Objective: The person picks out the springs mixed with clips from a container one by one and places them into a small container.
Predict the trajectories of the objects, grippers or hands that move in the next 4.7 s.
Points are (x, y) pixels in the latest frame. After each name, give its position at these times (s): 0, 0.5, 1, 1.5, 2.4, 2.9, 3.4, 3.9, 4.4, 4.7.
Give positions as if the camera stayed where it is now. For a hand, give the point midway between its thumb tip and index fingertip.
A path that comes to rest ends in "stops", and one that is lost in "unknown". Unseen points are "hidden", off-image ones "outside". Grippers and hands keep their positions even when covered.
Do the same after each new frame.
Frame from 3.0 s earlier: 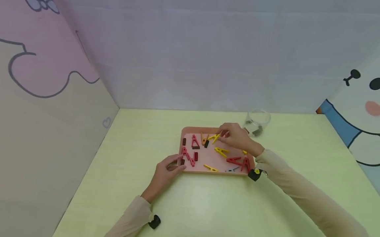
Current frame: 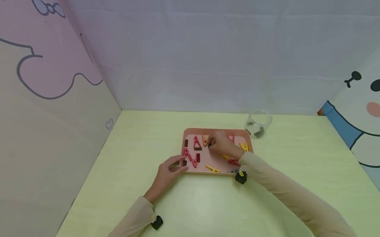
black spring: (210, 145) (213, 144) (215, 143) (216, 142) (222, 141) (227, 138) (231, 136) (238, 130) (243, 125) (245, 123)
right hand: (207, 146) (211, 145) (213, 144) (215, 143) (221, 143) (226, 140) (231, 136) (237, 131) (241, 127) (244, 124)

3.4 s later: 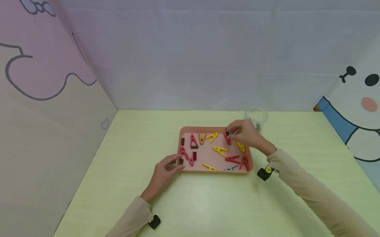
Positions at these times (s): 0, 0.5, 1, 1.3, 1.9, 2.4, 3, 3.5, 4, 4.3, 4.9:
black spring: (227, 134) (234, 128) (239, 123) (241, 120) (245, 116) (249, 113) (250, 112) (249, 113) hidden hidden hidden
right hand: (227, 134) (233, 129) (237, 125) (240, 122) (244, 117) (248, 114) (248, 113) (248, 114) (249, 112) (249, 112) (246, 114)

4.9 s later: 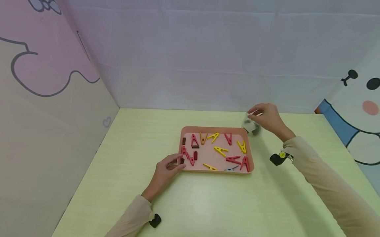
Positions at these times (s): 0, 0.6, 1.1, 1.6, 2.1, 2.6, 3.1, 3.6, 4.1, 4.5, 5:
right hand: (247, 115) (240, 119) (234, 125) (228, 129) (223, 134) (217, 136) (212, 139) (207, 146) (201, 150) (199, 152) (195, 154)

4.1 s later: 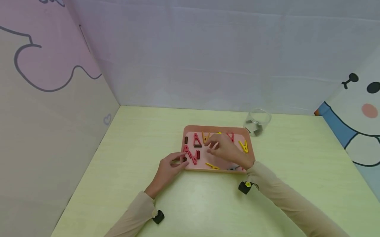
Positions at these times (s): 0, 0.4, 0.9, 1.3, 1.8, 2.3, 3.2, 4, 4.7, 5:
red spring: (198, 155) (198, 155) (198, 155) (198, 155) (199, 155) (201, 154) (206, 153) (212, 150) (219, 147) (222, 144)
right hand: (205, 149) (202, 151) (198, 153) (196, 155) (196, 156) (199, 155) (205, 154) (210, 152) (217, 149) (220, 147)

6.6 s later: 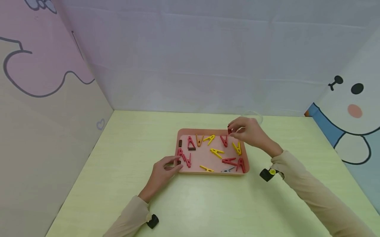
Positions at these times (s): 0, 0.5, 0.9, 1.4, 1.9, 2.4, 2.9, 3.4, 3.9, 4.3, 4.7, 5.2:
red spring: (230, 130) (235, 125) (239, 121) (244, 118) (246, 117) (246, 116) (246, 116) (242, 124) stops
right hand: (229, 132) (234, 127) (238, 123) (242, 120) (244, 118) (245, 117) (244, 117) (245, 119) (246, 115) (240, 117) (235, 120) (227, 126)

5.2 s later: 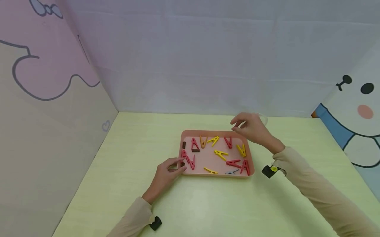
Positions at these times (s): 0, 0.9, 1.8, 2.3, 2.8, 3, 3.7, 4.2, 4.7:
right hand: (231, 127) (218, 136) (207, 142) (203, 143) (198, 146) (197, 147) (194, 150) (194, 151) (196, 153)

